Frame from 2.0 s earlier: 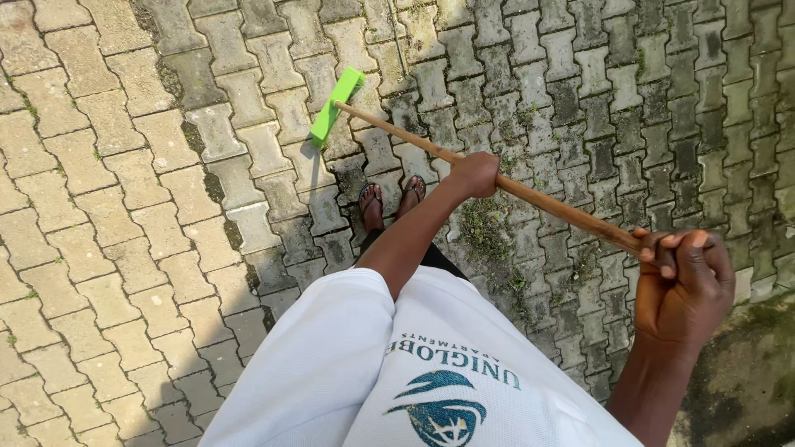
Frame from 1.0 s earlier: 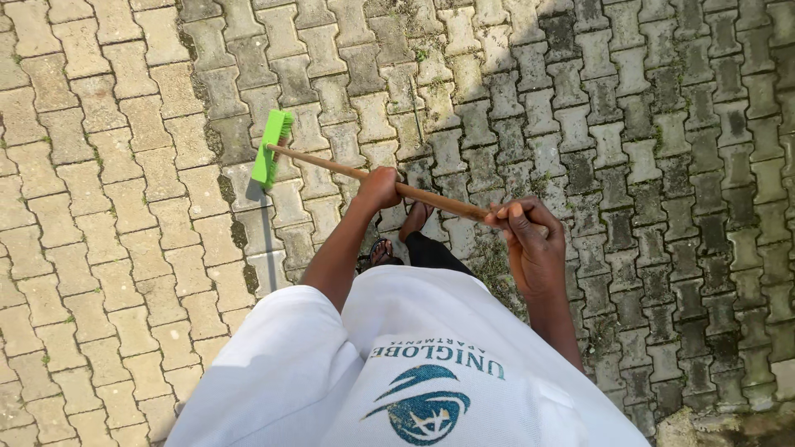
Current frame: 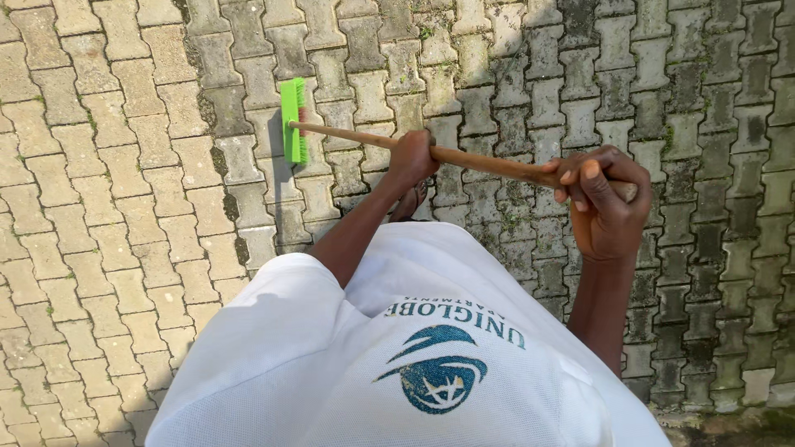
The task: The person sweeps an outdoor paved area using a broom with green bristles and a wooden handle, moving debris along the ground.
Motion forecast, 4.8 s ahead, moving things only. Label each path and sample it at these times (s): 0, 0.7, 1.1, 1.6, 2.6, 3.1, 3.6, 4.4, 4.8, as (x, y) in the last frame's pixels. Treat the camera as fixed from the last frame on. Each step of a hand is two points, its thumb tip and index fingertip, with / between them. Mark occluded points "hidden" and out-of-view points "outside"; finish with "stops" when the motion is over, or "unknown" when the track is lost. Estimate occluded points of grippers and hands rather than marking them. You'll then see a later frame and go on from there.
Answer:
green broom with wooden handle: (379, 142) (506, 94) (402, 156) (523, 99) outside outside outside outside outside
left hand: (435, 158)/(428, 151) (549, 129)/(551, 121) (455, 175)/(453, 170) (582, 130)/(560, 139) (488, 63)/(491, 56) outside (416, 44)/(415, 36) outside outside
right hand: (594, 167)/(580, 181) (656, 185)/(647, 193) (639, 165)/(615, 187) (651, 160)/(648, 191) outside outside outside outside outside

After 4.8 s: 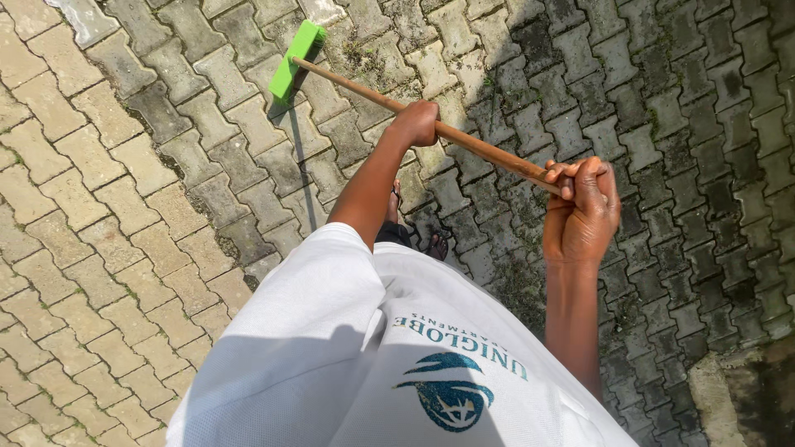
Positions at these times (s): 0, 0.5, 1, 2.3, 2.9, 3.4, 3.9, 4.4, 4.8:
green broom with wooden handle: (390, 104) (536, 98) (440, 153) (634, 161) (541, 144) (692, 41) outside outside outside
left hand: (431, 134)/(433, 128) (583, 129)/(553, 139) (456, 176)/(459, 173) (639, 188)/(616, 190) (539, 178)/(539, 173) (694, 112)/(664, 115) (458, 33)/(452, 32) (501, 32)/(496, 26) outside
right hand: (595, 162)/(578, 177) (746, 306)/(728, 282) (676, 202)/(643, 222) outside outside outside outside outside outside

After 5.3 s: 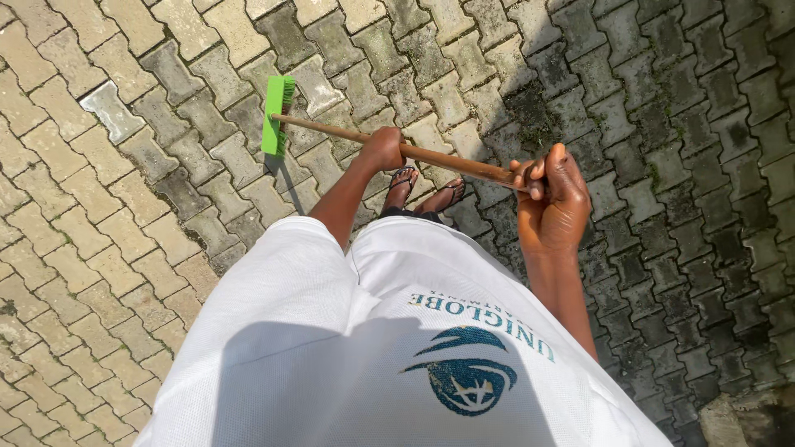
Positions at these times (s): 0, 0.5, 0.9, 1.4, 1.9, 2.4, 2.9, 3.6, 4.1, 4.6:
green broom with wooden handle: (356, 137) (478, 92) (389, 170) (545, 127) (391, 116) (490, 128) (555, 81) (664, 25) outside outside
left hand: (403, 157)/(401, 150) (538, 119)/(519, 128) (435, 193)/(434, 186) (584, 160)/(558, 161) (420, 137)/(425, 133) (504, 165)/(514, 160) (569, 137)/(543, 139) (644, 111)/(633, 110) (663, 45)/(638, 43) (623, 21)/(625, 24)
right hand: (564, 146)/(545, 169) (764, 225)/(688, 259) (618, 196)/(588, 220) (672, 277)/(638, 309) (597, 169)/(573, 193) (735, 213)/(687, 242) outside/(747, 249) outside outside outside

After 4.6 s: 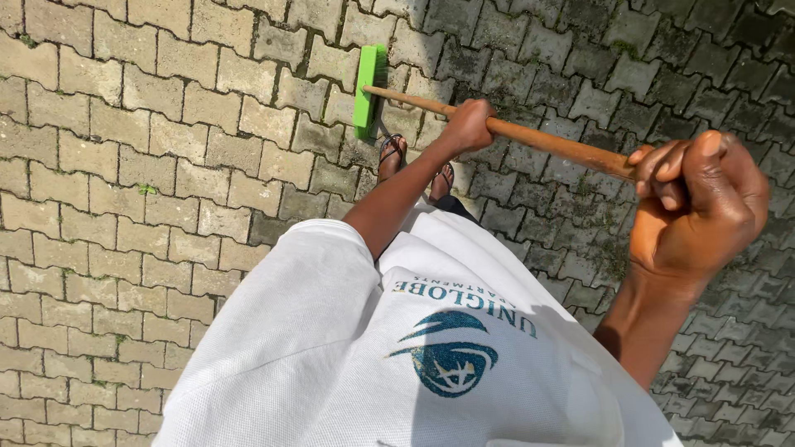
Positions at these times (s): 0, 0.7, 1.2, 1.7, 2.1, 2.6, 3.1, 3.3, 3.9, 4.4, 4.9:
green broom with wooden handle: (441, 109) (360, 141) (474, 82) (431, 214) (551, 192) (533, 146) (492, 65) outside outside outside outside
left hand: (488, 129)/(492, 126) (415, 156)/(415, 151) (537, 93)/(513, 105) (445, 202)/(443, 195) (562, 180)/(568, 177) (549, 135)/(533, 142) (515, 103)/(515, 91) (578, 48)/(581, 39) (400, 53)/(393, 46) outside outside
right hand: (710, 139)/(665, 188) (611, 110)/(584, 151) (670, 205)/(642, 228) (640, 237)/(627, 256) outside outside outside/(766, 99) outside outside outside outside

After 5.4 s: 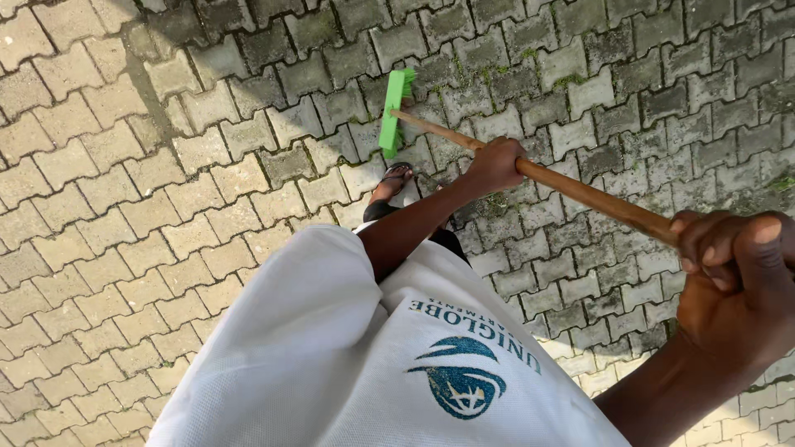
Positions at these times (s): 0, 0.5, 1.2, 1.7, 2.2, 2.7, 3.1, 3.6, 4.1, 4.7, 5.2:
green broom with wooden handle: (467, 143) (421, 159) (554, 341) (503, 343) (487, 342) (501, 259) (539, 192) (489, 266) (516, 159) (471, 203) (462, 223)
left hand: (519, 175)/(521, 162) (452, 205)/(451, 192) (565, 373)/(543, 356) (559, 367)/(528, 375) (571, 346)/(541, 357) (597, 249)/(551, 270) (687, 280)/(598, 285) (542, 209)/(511, 233) (579, 141)/(518, 168) (448, 278)/(427, 276) (423, 312)/(426, 281)
right hand: (764, 237)/(708, 275) (644, 285)/(601, 297) outside (479, 319)/(486, 317) (464, 321)/(468, 326) (464, 239)/(470, 243) (484, 148)/(494, 152) (459, 247)/(466, 261) (476, 147)/(483, 148) (472, 207)/(483, 208) (466, 224)/(473, 225)

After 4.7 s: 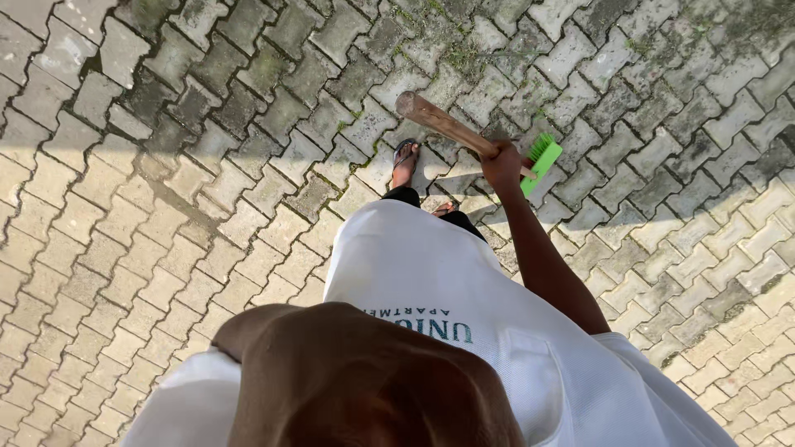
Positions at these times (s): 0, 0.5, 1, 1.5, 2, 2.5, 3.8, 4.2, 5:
green broom with wooden handle: (477, 144) (479, 166) (472, 179) (465, 139) (535, 149) (593, 148) (646, 150) (572, 195) (529, 189)
left hand: (412, 264)/(406, 266) (390, 311)/(391, 278) (318, 124)/(313, 85) (368, 76)/(415, 168) (413, 11)/(472, 125) (638, 51)/(635, 137) outside/(785, 224) (620, 124)/(603, 180) (484, 116)/(474, 179)
right hand: (480, 146)/(491, 141) (483, 165)/(491, 162) (482, 174)/(489, 170) (458, 133)/(462, 128) (496, 153)/(509, 148) (539, 149)/(546, 147) (554, 137)/(569, 128) (520, 196)/(528, 189) (496, 192)/(509, 185)

